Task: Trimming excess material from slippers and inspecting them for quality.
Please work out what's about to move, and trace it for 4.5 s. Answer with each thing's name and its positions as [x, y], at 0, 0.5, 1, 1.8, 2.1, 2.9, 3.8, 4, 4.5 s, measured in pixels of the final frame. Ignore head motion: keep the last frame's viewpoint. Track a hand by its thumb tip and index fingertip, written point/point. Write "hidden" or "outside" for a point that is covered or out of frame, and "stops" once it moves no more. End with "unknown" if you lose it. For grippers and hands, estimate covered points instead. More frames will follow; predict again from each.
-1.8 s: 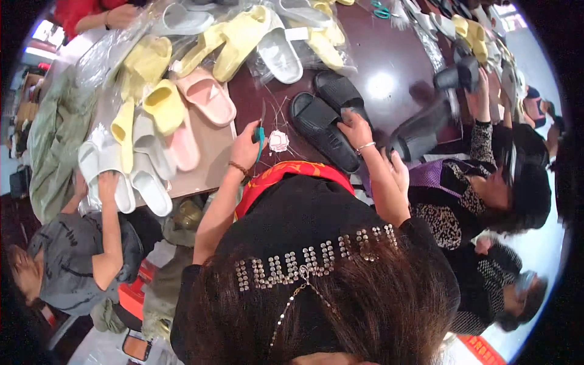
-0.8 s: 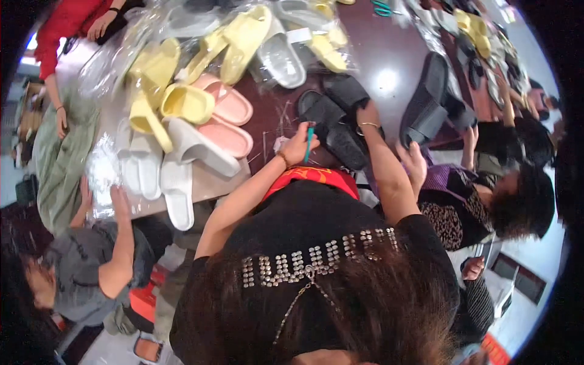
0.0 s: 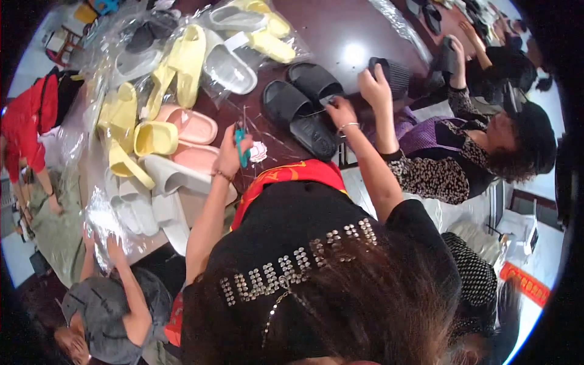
teal-handled scissors: [243, 141] [246, 145] [253, 156] [251, 158] [256, 155] [248, 162] [263, 143] stops
black slipper: [299, 119] [299, 119] [299, 119] [296, 121] [297, 118] [372, 10] hidden hidden hidden
black slipper: [320, 91] [324, 89] [329, 92] [320, 93] [321, 90] outside hidden hidden hidden
light grey slipper: [182, 179] [182, 179] [182, 179] [182, 179] [182, 179] [182, 179] [182, 179] [183, 173] [206, 150]
left hand: [250, 139]/[242, 125] [254, 147]/[246, 131] [260, 155]/[252, 138] [258, 159]/[250, 144] [261, 155]/[251, 140] [253, 162]/[236, 154] [186, 218]/[181, 221] [184, 205]/[184, 205] [182, 209]/[185, 203]
right hand: [328, 105]/[334, 102] [337, 122]/[340, 114] [315, 109]/[322, 100] [310, 113]/[318, 102] [311, 111]/[319, 102] outside [272, 35]/[268, 24] [193, 159]/[191, 146] [238, 143]/[223, 134]

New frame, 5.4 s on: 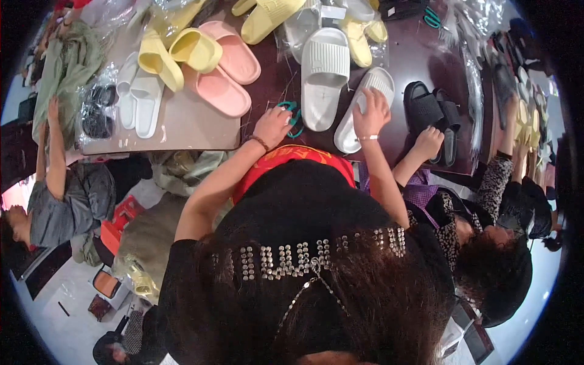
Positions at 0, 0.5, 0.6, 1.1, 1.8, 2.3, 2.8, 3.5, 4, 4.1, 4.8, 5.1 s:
teal-handled scissors: [290, 117] [294, 116] [294, 113] [275, 126] [324, 113] [278, 103] [268, 84] [266, 98] stops
light grey slipper: [323, 79] [323, 79] [323, 79] [323, 79] [323, 79] [323, 79] [323, 79] [330, 99] [315, 89] [297, 81] [306, 81] [323, 82]
light grey slipper: [363, 109] [359, 110] [357, 110] [359, 113] [368, 97] [364, 108] [364, 108] [356, 114] [360, 113] [363, 103] [385, 68] [374, 56]
left hand: [289, 124]/[290, 113] [289, 116]/[291, 103] [288, 113]/[289, 99] [282, 130]/[287, 122] [315, 125]/[331, 110] [277, 109]/[278, 96] [271, 88]/[267, 75] [330, 88]/[331, 68] [304, 74]/[295, 67] [271, 62]/[266, 66] [254, 84]/[257, 87] [286, 84]/[292, 87]
right hand: [359, 104]/[373, 90] [354, 88]/[351, 89] [358, 90]/[353, 92] [350, 118]/[351, 116] [354, 120]/[353, 116] [370, 99]/[360, 103] [271, 124]/[277, 125] [375, 113]/[386, 97] [374, 116]/[394, 110] [381, 112]/[402, 115] [374, 89]/[403, 87] [353, 94]/[383, 75]

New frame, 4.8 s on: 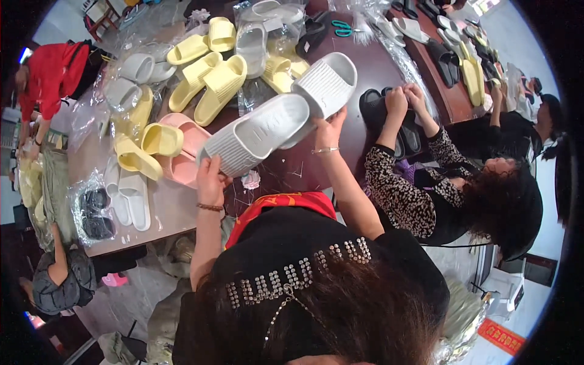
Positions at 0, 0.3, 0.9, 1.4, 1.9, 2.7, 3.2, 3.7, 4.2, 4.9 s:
teal-handled scissors: [233, 163] [233, 163] [233, 163] [233, 163] [233, 163] [233, 163] [233, 163] [233, 163] [237, 146] [225, 176]
light grey slipper: [254, 135] [266, 130] [298, 108] [337, 106] [347, 96] [342, 94] stops
light grey slipper: [319, 93] [303, 88] [328, 69] [348, 78] [343, 71] stops
yellow slipper: [137, 157] [137, 157] [137, 157] [137, 157] [137, 157] [144, 179] [188, 177] [259, 146] [269, 148] [269, 148]
yellow slipper: [162, 140] [162, 140] [162, 140] [162, 140] [162, 140] [167, 137] [240, 83] [320, 147] [325, 133] [316, 150]
left hand: [217, 154]/[220, 155] [242, 145]/[248, 145] [277, 127]/[281, 121] [294, 143]/[301, 139] [204, 189]/[202, 185] [172, 201]/[176, 198] [194, 224]/[202, 194] [266, 178]/[265, 174] [242, 156]/[236, 144] [235, 181]/[231, 170]
right hand: [317, 116]/[341, 101] [300, 129]/[319, 100] [331, 107]/[327, 100] [346, 105]/[363, 95] [357, 97]/[371, 94] [231, 135]/[233, 135] [235, 151]/[232, 131] [328, 151]/[326, 142] [304, 145]/[302, 135] [295, 152]/[295, 150]

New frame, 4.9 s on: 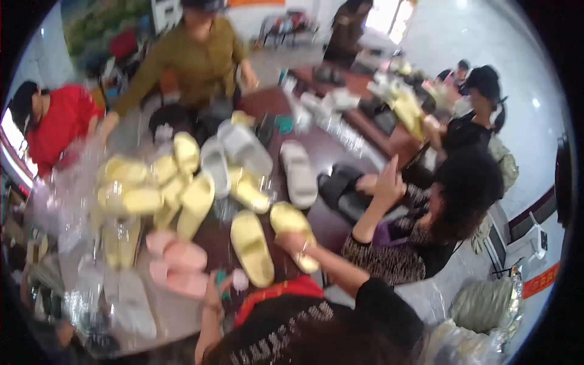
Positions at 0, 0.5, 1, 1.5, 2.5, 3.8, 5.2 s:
teal-handled scissors: [222, 278] [264, 259] [238, 265] [225, 262] [223, 256] stops
yellow slipper: [253, 247] [253, 247] [253, 247] [253, 247] [260, 245] [312, 225] [290, 244]
yellow slipper: [295, 235] [297, 228] [288, 239] [286, 244] [293, 237] [328, 202] [311, 221]
pink slipper: [177, 249] [177, 249] [177, 249] [177, 249] [177, 249] [177, 249] [211, 269]
pink slipper: [180, 279] [180, 279] [180, 279] [180, 279] [180, 279] [184, 276] [193, 284]
left hand: [231, 281]/[225, 272] [273, 262]/[273, 261] [249, 265]/[247, 258] [227, 260]/[214, 254] [256, 241]/[249, 221] [185, 271]/[182, 269] [193, 273]/[189, 272]
right hand: [277, 243]/[277, 241] [283, 233]/[284, 230] [280, 254]/[281, 251] [237, 312]/[238, 307] [303, 231]/[305, 220] [330, 215]/[329, 211] [308, 231]/[307, 230]

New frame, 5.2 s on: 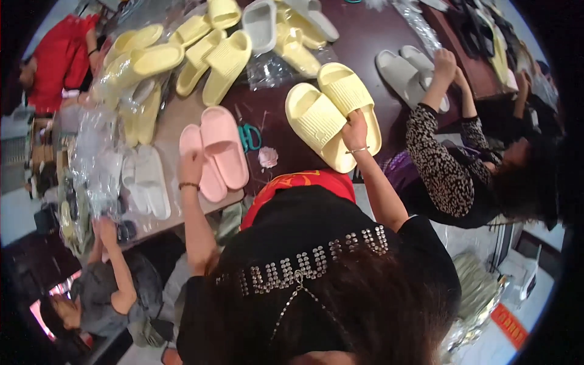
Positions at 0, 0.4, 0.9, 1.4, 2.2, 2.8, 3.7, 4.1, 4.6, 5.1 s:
yellow slipper: [318, 127] [306, 142] [277, 136] [269, 123] [309, 92] [361, 56] [347, 51] stops
yellow slipper: [350, 105] [312, 106] [326, 99] [323, 75] [322, 51] [361, 33] [345, 27] stops
pink slipper: [224, 146] [215, 137] [215, 137] [215, 137] [215, 137] [215, 137] [272, 91] [337, 99] [361, 86] [390, 9]
pink slipper: [202, 163] [197, 160] [197, 160] [197, 160] [197, 160] [192, 158] [232, 111] [307, 126] [349, 108] [387, 22]
left hand: [204, 150]/[202, 150] [290, 122]/[281, 108] [259, 129]/[257, 114] [237, 140]/[237, 129] [297, 113]/[295, 98] [207, 173]/[206, 167] [261, 115]/[258, 112] [318, 123]/[321, 124] [169, 182]/[162, 178] [176, 214]/[172, 211]
right hand: [346, 119]/[345, 117] [320, 124]/[319, 119] [349, 107]/[350, 100] [318, 111]/[327, 95] [325, 105]/[334, 81] [373, 47]/[367, 49] [274, 138]/[268, 114] [332, 123]/[332, 112] [371, 94]/[369, 88] [423, 44]/[414, 41]

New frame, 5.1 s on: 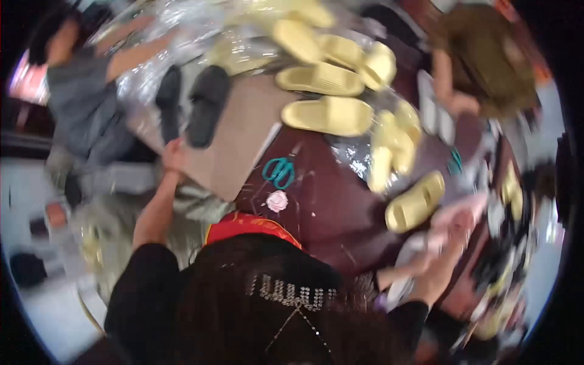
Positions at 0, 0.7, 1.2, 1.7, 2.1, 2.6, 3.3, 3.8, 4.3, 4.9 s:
teal-handled scissors: [280, 170] [280, 170] [280, 170] [280, 170] [287, 170] [267, 169] [286, 197] [286, 205] [287, 196] [295, 199]
pink slipper: [464, 217] [445, 237] stops
black ribbed slipper: [169, 102] [166, 100] [219, 114] [288, 179] [311, 211] [311, 211] [311, 211] [311, 211] [311, 211] [309, 220]
black ribbed slipper: [207, 105] [208, 106] [272, 132] [342, 176] [360, 207] [349, 205] [350, 211] [348, 210] [349, 206] [350, 214]
left hand: [176, 149]/[176, 143] [193, 100]/[176, 102] [246, 130]/[240, 128] [311, 202]/[318, 191] [283, 180]/[285, 164] [268, 172]/[272, 158] [288, 205]/[298, 190] [286, 213]/[298, 197] [285, 204]/[294, 184] [293, 209]/[304, 186]
right hand: [450, 252]/[448, 243] [459, 202]/[460, 200] [279, 189]/[285, 164] [318, 189]/[327, 185] [344, 208]/[351, 210] [342, 213]/[346, 211] [331, 160]/[337, 158] [353, 158]/[357, 153] [329, 207]/[340, 210] [327, 220]/[332, 222]

